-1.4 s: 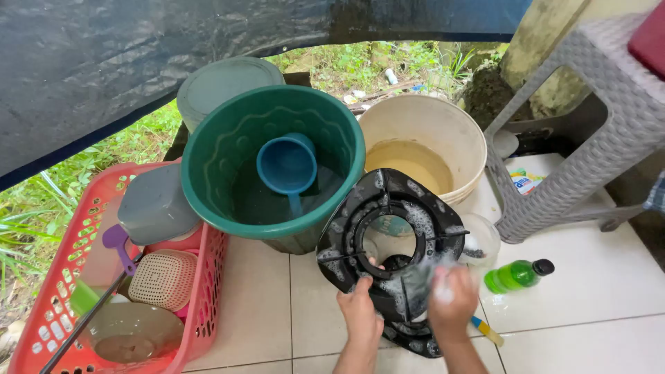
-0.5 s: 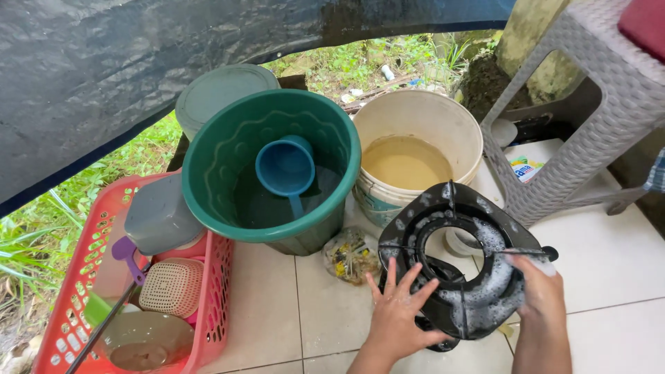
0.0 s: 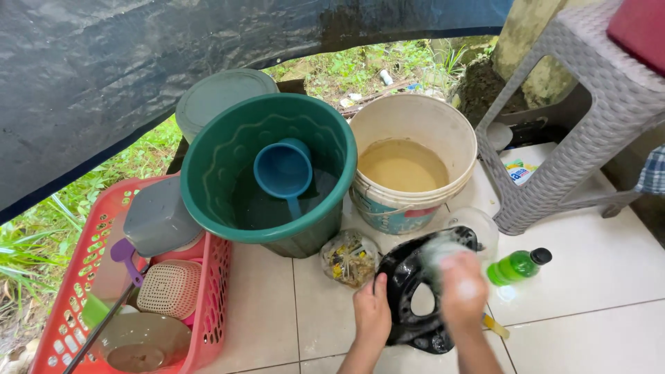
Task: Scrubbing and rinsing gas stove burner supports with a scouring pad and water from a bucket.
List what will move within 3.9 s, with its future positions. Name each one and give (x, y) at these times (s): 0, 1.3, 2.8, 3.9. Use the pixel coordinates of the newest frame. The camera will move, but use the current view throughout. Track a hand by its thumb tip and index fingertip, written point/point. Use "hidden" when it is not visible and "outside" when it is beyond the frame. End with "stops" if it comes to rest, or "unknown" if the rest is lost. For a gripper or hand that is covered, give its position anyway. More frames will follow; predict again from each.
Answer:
black square burner support: (424, 283) (404, 277) (367, 252) (349, 236)
green scouring pad: (444, 258) (422, 238) (368, 307) (390, 298)
left hand: (383, 275)/(386, 288) (358, 281)/(370, 300) (309, 270)/(329, 256) (293, 279)/(309, 265)
right hand: (445, 265)/(443, 264) (405, 241)/(406, 230) (377, 326)/(371, 314) (403, 311)/(394, 303)

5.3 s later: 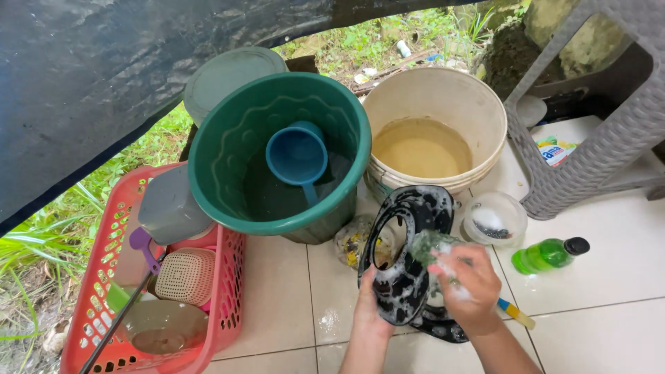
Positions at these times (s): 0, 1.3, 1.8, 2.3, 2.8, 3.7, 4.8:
black square burner support: (403, 252) (342, 311) (341, 331) (349, 330) (359, 331) (371, 340) (370, 328)
black square burner support: (436, 310) (436, 310) (436, 310) (436, 310) (436, 310) (447, 271) (454, 244)
green scouring pad: (431, 250) (494, 317) (491, 286) (487, 241) (476, 320) (486, 276) (543, 284)
small blue-handled brush: (512, 311) (469, 287) (473, 273) (485, 219) (488, 243) stops
left hand: (373, 265)/(397, 261) (351, 318)/(355, 308) (348, 335)/(353, 318) (367, 342)/(367, 325) (390, 344)/(383, 329) (412, 357)/(396, 329) (416, 348)/(398, 325)
right hand: (432, 265)/(437, 258) (469, 300)/(485, 298) (469, 266)/(472, 267) (496, 218)/(504, 224) (458, 296)/(468, 305) (478, 282)/(482, 278) (531, 262)/(520, 248)

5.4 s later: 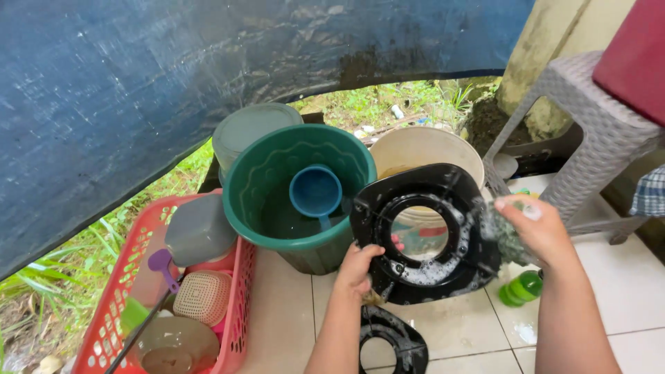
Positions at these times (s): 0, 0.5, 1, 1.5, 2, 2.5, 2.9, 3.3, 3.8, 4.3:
black square burner support: (423, 233) (403, 207) (405, 218) (402, 226) (402, 230) (409, 234) (402, 229) (392, 226) (439, 239) (394, 229)
green scouring pad: (511, 235) (405, 238) (433, 257) (432, 288) (442, 255) (443, 250) (430, 262) (424, 286) (509, 287) (476, 254)
left hand: (383, 250)/(394, 234) (374, 234)/(375, 223) (378, 239)/(382, 234) (377, 248)/(379, 243) (376, 252)/(375, 246) (381, 253)/(374, 247) (375, 251)/(376, 248) (372, 256)/(372, 247) (339, 265)/(390, 247) (377, 261)/(377, 251)
right hand: (499, 206)/(498, 204) (401, 249)/(398, 232) (439, 256)/(438, 250) (429, 268)/(438, 273) (438, 257)/(441, 251) (431, 259)/(433, 253) (419, 267)/(421, 261) (423, 266)/(436, 254) (506, 252)/(500, 251) (503, 254)/(492, 243)

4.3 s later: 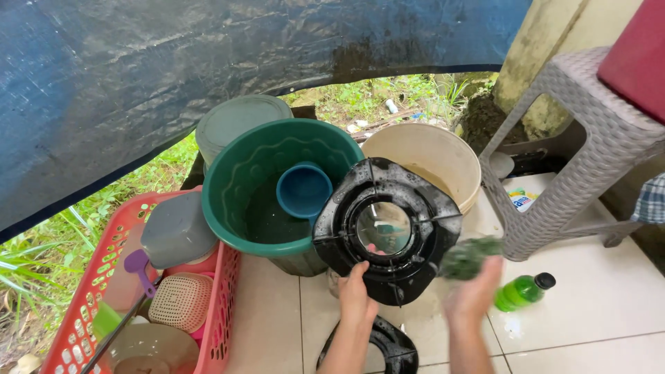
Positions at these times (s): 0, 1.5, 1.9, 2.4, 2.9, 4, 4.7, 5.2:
black square burner support: (386, 230) (394, 234) (382, 234) (383, 232) (386, 234) (408, 247) (418, 262) (392, 237)
green scouring pad: (470, 258) (447, 258) (426, 285) (440, 274) (435, 280) (445, 288) (492, 239) (407, 291)
left hand: (367, 263)/(367, 252) (367, 255)/(370, 255) (351, 253)/(360, 254) (351, 256)/(359, 254) (352, 255)/(355, 253) (377, 267)/(376, 264) (378, 279)/(387, 261) (361, 256)/(369, 254)
right hand: (497, 259)/(485, 246) (422, 261)/(421, 252) (422, 270)/(421, 263) (441, 257)/(441, 248) (436, 264)/(437, 252) (449, 264)/(443, 251) (470, 229)/(483, 227) (441, 256)/(432, 265)

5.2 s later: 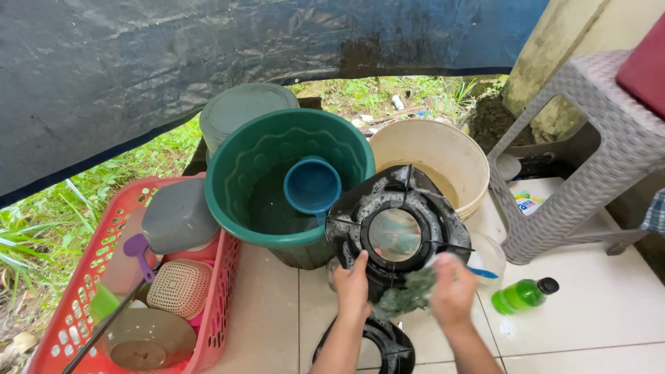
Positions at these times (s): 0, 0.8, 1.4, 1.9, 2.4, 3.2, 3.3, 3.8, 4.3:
black square burner support: (397, 235) (402, 239) (432, 243) (427, 240) (406, 237) (431, 250) (444, 253) (419, 305) (411, 286)
green scouring pad: (410, 291) (440, 282) (453, 300) (466, 282) (422, 290) (467, 296) (488, 303) (484, 316) (491, 297)
left hand: (365, 253)/(373, 251) (369, 255)/(374, 253) (385, 256)/(388, 249) (385, 256)/(387, 250) (376, 257)/(374, 257) (408, 277)/(398, 264) (409, 289)/(408, 275) (358, 251)/(402, 269) (367, 285)/(387, 281)
right hand: (447, 256)/(437, 265) (425, 282)/(423, 269) (444, 299)/(448, 298) (450, 282)/(456, 273) (411, 287)/(411, 279) (480, 269)/(476, 263) (498, 272)/(489, 269) (481, 287)/(471, 270) (516, 270)/(513, 268)

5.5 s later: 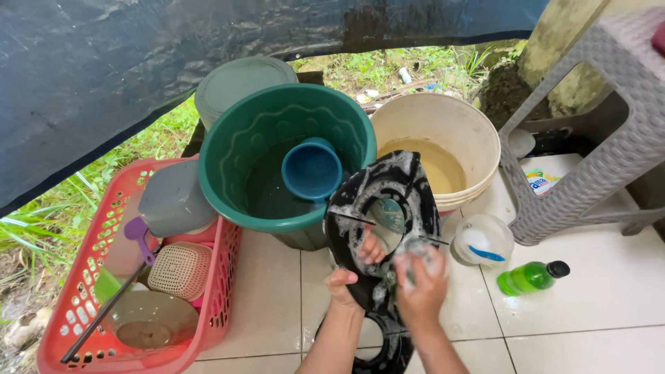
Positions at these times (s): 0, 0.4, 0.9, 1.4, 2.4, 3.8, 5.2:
black square burner support: (382, 228) (381, 226) (378, 228) (378, 233) (382, 230) (376, 210) (381, 215)
green scouring pad: (416, 260) (401, 276) (403, 274) (416, 258) (441, 265) (406, 290) (405, 266)
left hand: (349, 276)/(366, 228) (348, 270)/(367, 224) (344, 271)/(363, 227) (351, 275)/(366, 231) (375, 275)/(379, 227) (390, 277)/(377, 216) (391, 273)/(379, 215)
right hand: (401, 263)/(404, 257) (398, 290)/(397, 274) (395, 289)/(396, 274) (410, 272)/(408, 255) (458, 241)/(447, 241) (399, 299)/(398, 279) (399, 281)/(400, 261)

